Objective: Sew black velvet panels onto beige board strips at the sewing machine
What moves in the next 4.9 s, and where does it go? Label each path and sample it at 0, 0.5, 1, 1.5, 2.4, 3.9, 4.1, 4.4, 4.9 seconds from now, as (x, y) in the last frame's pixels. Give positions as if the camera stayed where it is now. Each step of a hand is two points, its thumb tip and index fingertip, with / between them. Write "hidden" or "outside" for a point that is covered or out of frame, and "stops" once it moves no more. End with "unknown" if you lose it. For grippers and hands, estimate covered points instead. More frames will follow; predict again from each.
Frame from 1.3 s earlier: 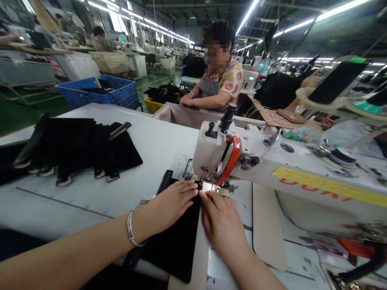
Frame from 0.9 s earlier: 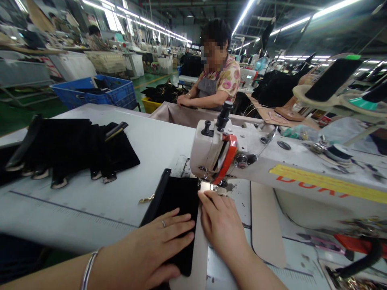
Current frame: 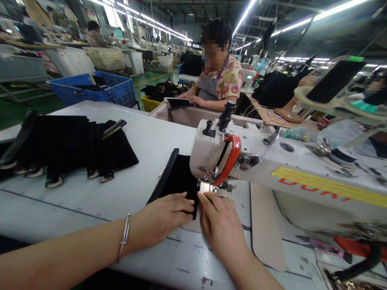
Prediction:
black velvet zippered panel: (177, 182) (180, 165) (181, 157) (177, 156) (183, 127) hidden hidden hidden hidden
beige board strip: (197, 213) (195, 197) (196, 187) (197, 186) hidden hidden hidden hidden hidden
beige board strip: (266, 225) (266, 225) (266, 225) (266, 225) (269, 216) (233, 262) (201, 255) (192, 251) (192, 244)
left hand: (183, 219)/(195, 222) (191, 196)/(197, 198) (192, 183)/(198, 188) (191, 182)/(197, 186) (190, 173)/(191, 171) outside unknown
right hand: (205, 210)/(198, 194) (207, 210)/(198, 193) (206, 208)/(200, 188) (205, 209)/(199, 189) (267, 242)/(275, 222) (255, 264)/(255, 237) (222, 280)/(204, 253) (206, 241)/(194, 223) (205, 235)/(194, 215)

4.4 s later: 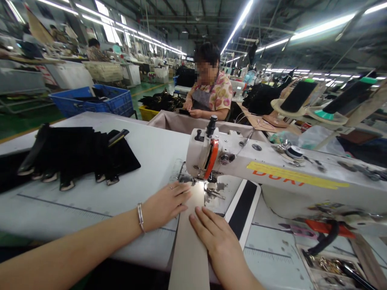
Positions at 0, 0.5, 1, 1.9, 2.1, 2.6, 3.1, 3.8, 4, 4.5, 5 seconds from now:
beige board strip: (190, 240) (190, 234) (191, 224) (191, 223) (189, 224) (190, 224) (187, 236) (197, 232) (194, 235) (197, 239) (197, 239)
black velvet zippered panel: hidden hidden hidden (98, 159) (98, 162) (103, 168) (149, 221) (172, 233) (166, 234) (169, 231) (171, 229)
left hand: (188, 207)/(194, 196) (187, 200)/(195, 190) (147, 174)/(153, 166) (116, 184)/(118, 175) (107, 185)/(118, 174) (86, 182)/(114, 165) (157, 215)/(165, 202) (185, 187)/(187, 187) (186, 187)/(188, 186) (191, 183)/(192, 183) (190, 198)/(195, 193)
right hand: (202, 231)/(191, 216) (201, 224)/(192, 209) (213, 217)/(192, 210) (204, 208)/(192, 197) (204, 208)/(193, 197) (205, 208)/(193, 198) (201, 205)/(192, 191) (201, 206)/(194, 190) (201, 207)/(193, 189) (201, 206)/(195, 188) (202, 206)/(195, 191)

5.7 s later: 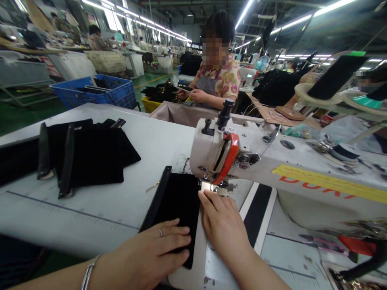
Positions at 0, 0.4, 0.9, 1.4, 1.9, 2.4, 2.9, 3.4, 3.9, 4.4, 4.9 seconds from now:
beige board strip: (200, 238) (198, 223) (196, 207) (196, 189) (196, 186) (201, 185) hidden hidden hidden hidden hidden
black velvet zippered panel: (174, 211) (176, 192) (179, 172) (181, 158) (180, 155) (177, 155) hidden hidden hidden hidden hidden
beige board strip: (256, 215) (256, 215) (256, 215) (256, 215) (256, 215) (256, 215) (256, 223) (257, 227) (262, 249) (184, 267) (191, 248)
left hand: (173, 268)/(193, 260) (178, 236)/(193, 231) (187, 207)/(196, 205) (194, 184)/(198, 188) (194, 181)/(198, 185) (194, 181)/(197, 181) (187, 181)/(189, 175) outside/(251, 245) outside (185, 197)/(184, 198) (190, 205)/(197, 194)
right hand: (208, 209)/(200, 193) (207, 209)/(199, 192) (206, 210)/(198, 193) (207, 208)/(200, 190) (208, 207)/(201, 188) (220, 224)/(216, 205) (228, 276)/(243, 240) (281, 255)/(259, 220) outside/(256, 262) (199, 286)/(185, 262) (204, 243)/(194, 220)

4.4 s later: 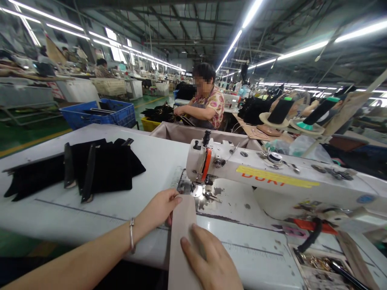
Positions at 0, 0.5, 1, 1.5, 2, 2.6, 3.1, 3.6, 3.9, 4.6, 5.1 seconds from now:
beige board strip: (183, 242) (188, 235) (188, 234) (188, 226) (190, 233) (196, 235) (198, 238) (197, 238) (195, 234) (195, 225) (192, 217)
black velvet zippered panel: (109, 169) (109, 169) (109, 169) (109, 168) (158, 231) (170, 233) (172, 233) (172, 230) (172, 223) (173, 208) (176, 190)
left hand: (183, 197)/(182, 199) (187, 206)/(193, 197) (188, 203)/(194, 196) (124, 150)/(123, 148) (179, 186)/(181, 189) (191, 190)/(191, 191) (191, 188)/(192, 189) (188, 201)/(193, 197) (181, 223)/(194, 216) (176, 246)/(187, 246) (180, 222)/(190, 222)
right hand: (194, 257)/(184, 241) (198, 231)/(190, 215) (199, 233)/(190, 214) (201, 216)/(189, 204) (199, 212)/(190, 198) (199, 211)/(193, 193) (199, 211)/(194, 193) (199, 211)/(194, 195) stops

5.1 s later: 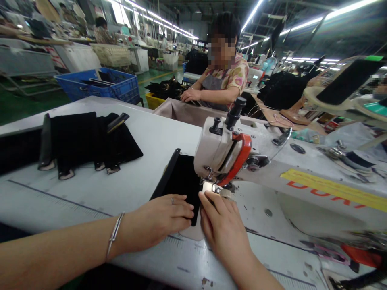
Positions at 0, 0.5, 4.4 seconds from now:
beige board strip: (197, 222) (197, 199) hidden
black velvet zippered panel: (178, 184) (183, 164) hidden
left hand: (181, 228)/(194, 229) (191, 200)/(197, 201) outside/(255, 259)

